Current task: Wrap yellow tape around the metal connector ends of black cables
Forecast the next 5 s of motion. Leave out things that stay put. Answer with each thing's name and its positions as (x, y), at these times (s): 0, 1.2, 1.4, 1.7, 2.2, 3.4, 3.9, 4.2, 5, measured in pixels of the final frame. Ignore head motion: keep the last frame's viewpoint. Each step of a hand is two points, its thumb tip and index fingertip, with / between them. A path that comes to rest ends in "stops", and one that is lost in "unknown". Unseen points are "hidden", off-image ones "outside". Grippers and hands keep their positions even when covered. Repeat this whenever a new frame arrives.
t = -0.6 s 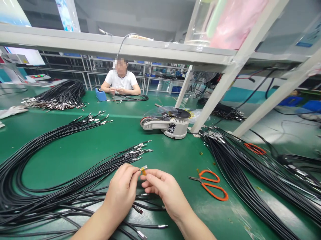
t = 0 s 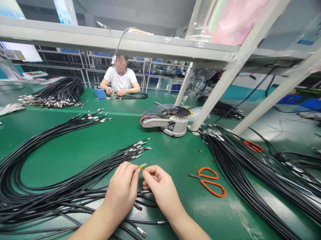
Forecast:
black cable with metal connector: (142, 166) (144, 168) (144, 170) (142, 183) (149, 175) (156, 193) (157, 199) (159, 206) (144, 190)
piece of yellow tape: (142, 169) (143, 169) (143, 172) (143, 184) (148, 176) (159, 197) hidden hidden hidden
left hand: (138, 171)/(141, 173) (144, 169)/(141, 179) (145, 173)/(140, 185) (144, 185)/(134, 197) (148, 177)/(149, 180) (154, 197)/(152, 206) (158, 202)/(157, 210) (161, 212)/(160, 227) (135, 162)/(137, 162)
right hand: (142, 169)/(143, 173) (144, 170)/(143, 174) (144, 172)/(144, 176) (143, 181)/(144, 182) (151, 172)/(153, 178) (164, 193)/(164, 200) (162, 198)/(163, 206) (163, 209)/(166, 218) (147, 158)/(143, 156)

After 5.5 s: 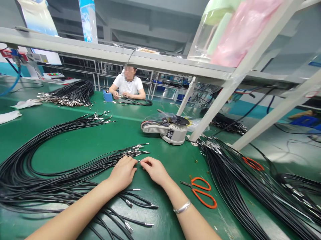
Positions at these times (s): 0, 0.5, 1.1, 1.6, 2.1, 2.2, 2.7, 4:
black cable with metal connector: (138, 162) (138, 166) (141, 168) (140, 170) (139, 171) (140, 167) (138, 168) (138, 169)
piece of yellow tape: hidden hidden hidden (190, 120) (188, 125) (181, 132) (137, 175) (137, 175)
left hand: (135, 166)/(137, 166) (136, 166)/(139, 166) (137, 174)/(141, 172) unknown
right hand: (142, 163)/(139, 164) (140, 165)/(138, 167) (145, 162)/(146, 166) (190, 125)/(188, 126) (189, 124)/(187, 125) (178, 135)/(176, 136) (138, 176)/(135, 173) (138, 178)/(136, 174)

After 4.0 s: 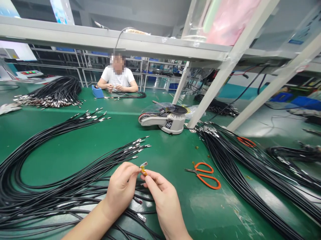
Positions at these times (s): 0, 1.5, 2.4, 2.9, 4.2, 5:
black cable with metal connector: (143, 165) (143, 165) (143, 164) (142, 167) (142, 170) (146, 182)
piece of yellow tape: (143, 172) (143, 171) (142, 167) (140, 169) (140, 171) (146, 183)
left hand: (136, 170)/(142, 172) (137, 170)/(144, 167) (137, 168)/(141, 168) (140, 168)/(139, 175) (142, 172)/(139, 180) (146, 180)/(141, 187)
right hand: (145, 176)/(142, 171) (145, 173)/(141, 169) (142, 170)/(141, 173) (142, 171)/(141, 174) (142, 171)/(142, 177) (151, 180)/(148, 178)

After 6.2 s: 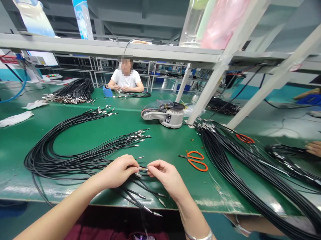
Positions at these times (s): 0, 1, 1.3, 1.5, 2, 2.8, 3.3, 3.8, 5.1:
black cable with metal connector: (143, 169) (143, 172) (143, 172) (143, 172) (144, 175) (141, 155) (142, 161) hidden hidden
black cable with metal connector: hidden hidden hidden hidden hidden hidden hidden (136, 144) (140, 150)
left hand: (139, 167)/(139, 172) (141, 172)/(139, 176) (141, 171)/(139, 175) (142, 173)/(139, 176) (142, 175)/(142, 179) (142, 156)/(142, 163) (138, 153)/(140, 156) (134, 143)/(134, 147) (139, 151)/(142, 150)
right hand: (148, 166)/(148, 167) (147, 170)/(147, 175) (146, 169)/(147, 175) (146, 169)/(146, 175) (146, 174)/(147, 180) (145, 156)/(143, 155) (145, 161)/(144, 163) (148, 151)/(148, 156) (139, 147)/(143, 151)

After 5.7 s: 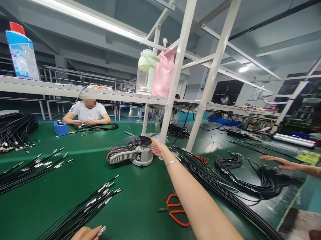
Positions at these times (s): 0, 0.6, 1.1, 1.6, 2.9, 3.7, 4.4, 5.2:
black cable with metal connector: (98, 230) (96, 227) (94, 230) (95, 230) (94, 231) (94, 228) (93, 237) (93, 237)
piece of yellow tape: (152, 139) (144, 155) outside outside (97, 239) (94, 232) outside outside
right hand: (152, 142)/(152, 143) (144, 156)/(142, 158) outside outside/(94, 239) outside/(94, 239) outside/(100, 231) outside outside

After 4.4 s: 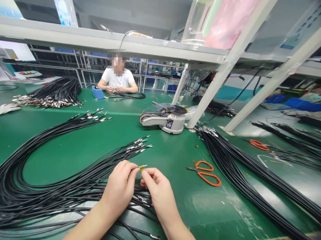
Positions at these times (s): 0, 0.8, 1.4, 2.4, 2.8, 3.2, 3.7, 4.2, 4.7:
black cable with metal connector: (142, 167) (141, 167) (142, 167) (148, 177) (153, 192) (149, 195) (152, 200) (155, 205) (151, 190)
piece of yellow tape: (142, 169) (140, 169) (140, 169) (146, 177) (148, 186) (150, 195) hidden hidden hidden
left hand: (137, 168)/(140, 172) (139, 167)/(137, 175) (140, 170)/(137, 177) (146, 179)/(147, 182) (152, 191)/(153, 200) (142, 193)/(144, 186) (150, 198)/(147, 205) (153, 202)/(152, 211) (137, 154)/(138, 158)
right hand: (142, 169)/(141, 173) (141, 170)/(139, 175) (141, 169)/(140, 174) (150, 176)/(153, 181) (153, 190)/(153, 194) (154, 191)/(155, 197) (155, 193)/(155, 199) (156, 197)/(157, 206) (167, 173)/(169, 185)

